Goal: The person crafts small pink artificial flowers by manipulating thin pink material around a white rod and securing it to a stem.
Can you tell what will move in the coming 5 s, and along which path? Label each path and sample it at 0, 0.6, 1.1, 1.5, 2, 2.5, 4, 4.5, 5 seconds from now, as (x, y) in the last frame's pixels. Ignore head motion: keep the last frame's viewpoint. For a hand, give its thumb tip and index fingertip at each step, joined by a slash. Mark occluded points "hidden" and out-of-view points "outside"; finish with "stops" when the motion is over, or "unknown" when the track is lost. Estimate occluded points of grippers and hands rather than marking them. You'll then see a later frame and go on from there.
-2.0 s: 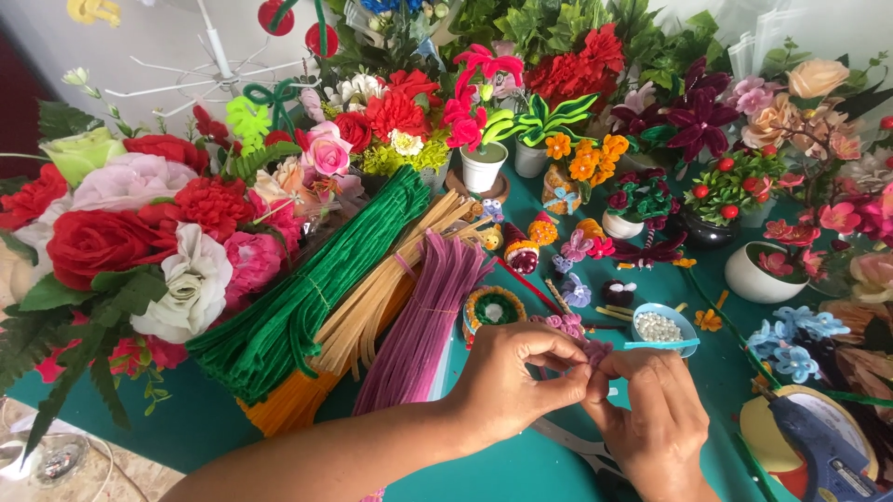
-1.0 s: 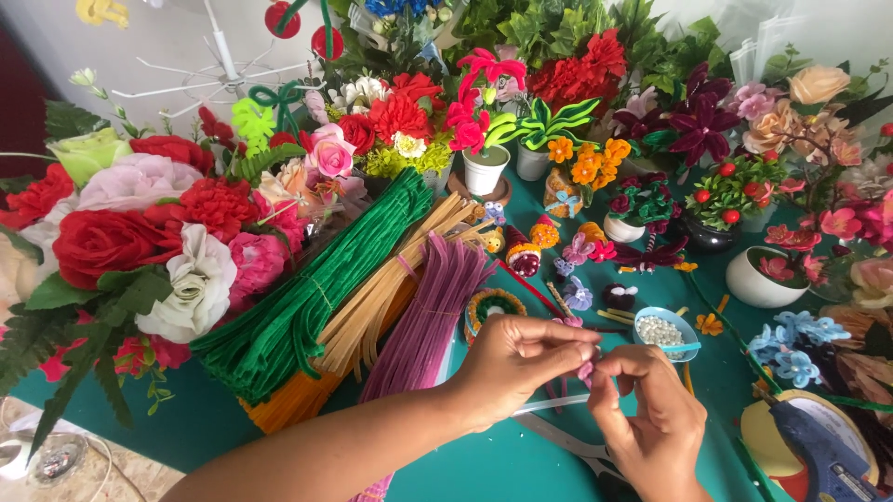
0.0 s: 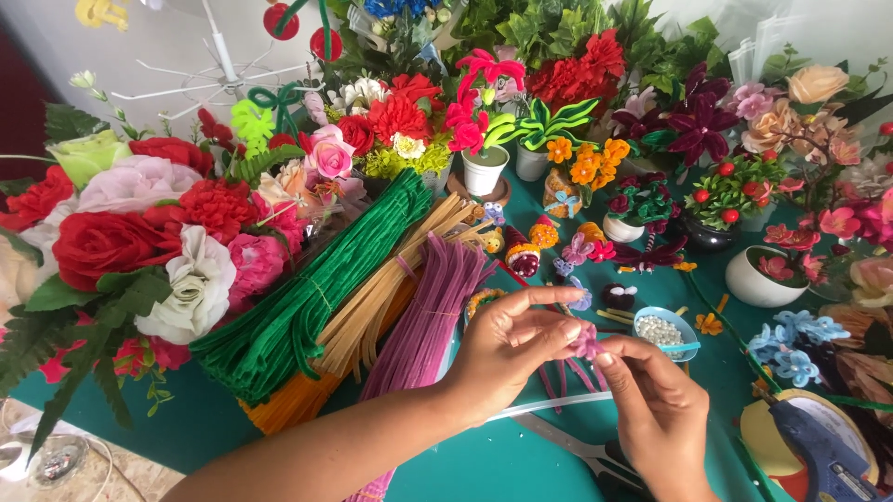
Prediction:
small pink pipe-cleaner flower: (586, 343) (589, 345) (591, 345) (595, 349) (591, 342) (602, 355) (606, 360) (608, 356) (600, 364)
left hand: (576, 333)/(583, 298) (581, 343)/(583, 280) (579, 343)/(574, 278) (583, 344)/(583, 286) (580, 341)/(580, 300) (591, 355)/(604, 335) (595, 371)/(605, 327) (591, 353)/(604, 337) (583, 351)/(593, 344)
right hand: (601, 362)/(594, 352) (595, 364)/(597, 332) (595, 361)/(602, 331) (600, 358)/(599, 346) (599, 359)/(599, 346) (610, 361)/(606, 351) (633, 358)/(623, 333) (623, 362)/(614, 350) (625, 366)/(613, 357)

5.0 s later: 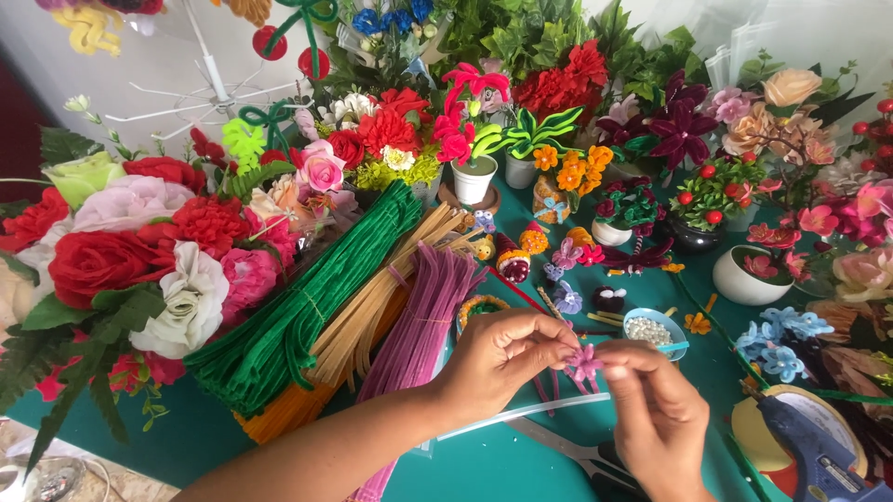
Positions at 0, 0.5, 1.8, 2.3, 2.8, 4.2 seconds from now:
small pink pipe-cleaner flower: (585, 364) (589, 378) (574, 336) (576, 339) (577, 339) (553, 318)
left hand: (567, 351)/(577, 344) (575, 361)/(585, 358) (552, 327)/(561, 321) (556, 331)/(562, 326) (557, 334)/(563, 328) (566, 334)/(577, 330)
right hand: (610, 365)/(598, 357) (606, 380)/(595, 367) (591, 362)/(602, 370) (583, 363)/(603, 370) (567, 378)/(550, 368) (576, 357)/(545, 356)

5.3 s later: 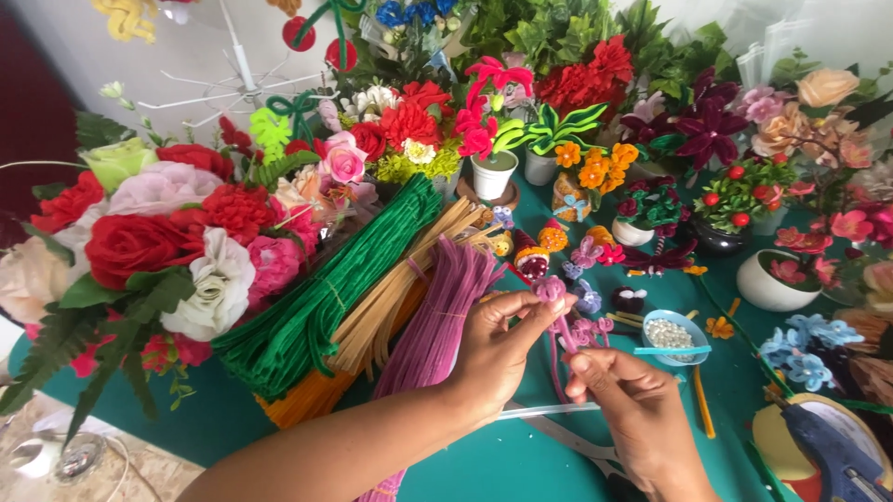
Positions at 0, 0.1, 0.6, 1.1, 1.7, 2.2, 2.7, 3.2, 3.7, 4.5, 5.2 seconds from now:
small pink pipe-cleaner flower: (554, 298) (558, 293) (601, 302) (606, 330) stops
left hand: (557, 305)/(568, 305) (559, 302)/(572, 295) (543, 279)/(544, 243) (554, 295)/(557, 263) (553, 284)/(560, 244) (479, 295)/(488, 255) (418, 296)/(438, 290) (407, 315)/(430, 310) (424, 342)/(420, 338) (426, 337)/(420, 358) (463, 356)/(416, 361)
right hand: (580, 362)/(566, 365) (587, 359)/(573, 358) (615, 349)/(610, 354) (609, 366)/(599, 371) (626, 374)/(602, 357) (607, 390)/(570, 363) (570, 377)/(561, 364) (457, 333)/(436, 321) (470, 334)/(437, 325) (425, 365)/(416, 358) (659, 275)/(631, 268)

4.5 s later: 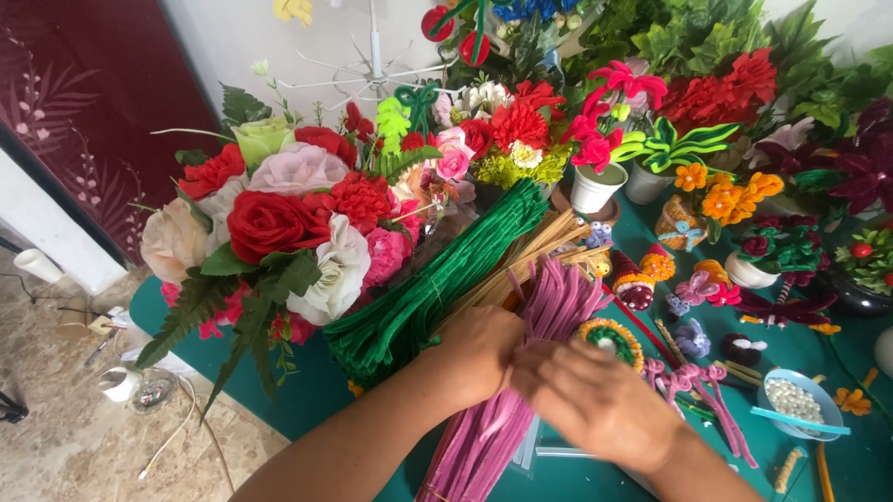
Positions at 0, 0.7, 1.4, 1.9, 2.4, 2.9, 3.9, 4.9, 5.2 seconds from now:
long pink pipe cleaner: hidden (667, 332) (759, 323) (705, 349) (672, 313) (680, 299) (784, 412) outside (873, 480)
white translucent rod: (614, 455) (614, 455) (614, 455) (614, 455) (614, 455) (614, 455) (614, 455) (644, 458) (624, 459)
left hand: (510, 351)/(502, 372) (554, 381)/(500, 376) (751, 289)/(775, 302) (692, 217)/(709, 192) (615, 161)/(637, 145) (604, 140)/(618, 114) (812, 311)/(808, 292) (656, 483)/(660, 480) (571, 444)/(586, 461)
right hand: (525, 388)/(517, 379) (838, 344)/(799, 328) (823, 392)/(802, 383) (718, 415)/(693, 412) (713, 408)/(691, 418) (734, 398)/(704, 398) (786, 439)/(721, 387) outside/(856, 373) (887, 403)/(851, 358)

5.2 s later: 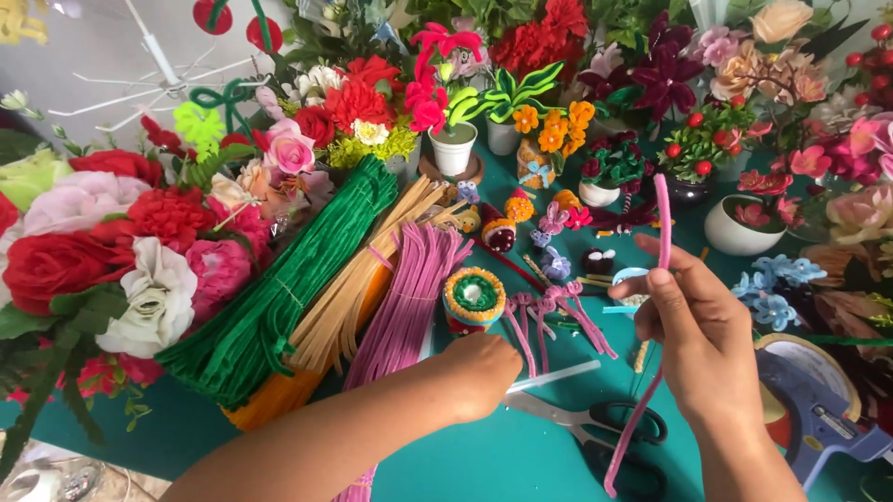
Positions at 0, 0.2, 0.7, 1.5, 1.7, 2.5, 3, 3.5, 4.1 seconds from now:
long pink pipe cleaner: (663, 335) (666, 342) (699, 354) (600, 346) (606, 347) (558, 306) (550, 309) (583, 388) (561, 315)
white translucent rod: (525, 385) (550, 390) (593, 406) (596, 419) (593, 420) (662, 300) (607, 309) (615, 421) (634, 313)
left hand: (469, 387)/(482, 397) (491, 392)/(498, 396) (511, 352)/(518, 381) (543, 380)/(504, 401) (541, 393)/(522, 421) (549, 314)/(546, 311) (528, 329)/(547, 298) (551, 398)/(560, 382) (545, 321)/(559, 290)
right hand: (657, 270)/(637, 241) (665, 273)/(641, 247) (717, 338)/(691, 311) (578, 382)/(546, 373) (573, 386)/(544, 374) (569, 337)/(561, 326) (568, 338)/(563, 322) (611, 379)/(583, 379) (566, 346)/(562, 332)

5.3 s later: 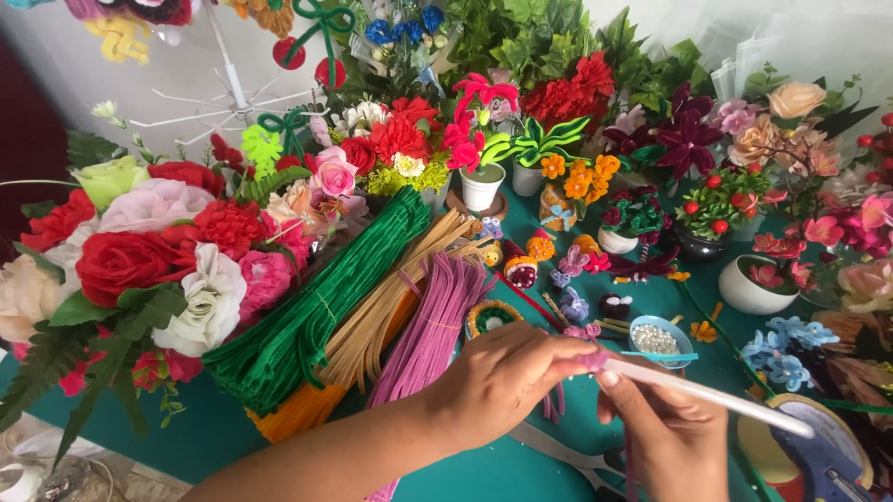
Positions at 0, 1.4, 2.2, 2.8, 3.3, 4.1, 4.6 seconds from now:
long pink pipe cleaner: (597, 363) (578, 338) (600, 372) (579, 345) (580, 377) (590, 356) (581, 359)
white translucent rod: (687, 389) (654, 333) (693, 391) (660, 351) (666, 362) (676, 381) hidden
left hand: (581, 367)/(595, 348) (570, 347)/(577, 333) (585, 381)/(587, 362) (570, 354)/(576, 336) (561, 381)/(566, 372) (572, 358)/(599, 339) (561, 357)/(576, 350)
right hand: (605, 379)/(597, 359) (590, 356)/(579, 342) (608, 374)/(603, 366) (573, 377)/(572, 366) (608, 395)/(604, 379) (586, 379)/(577, 368) (597, 386)/(597, 370)

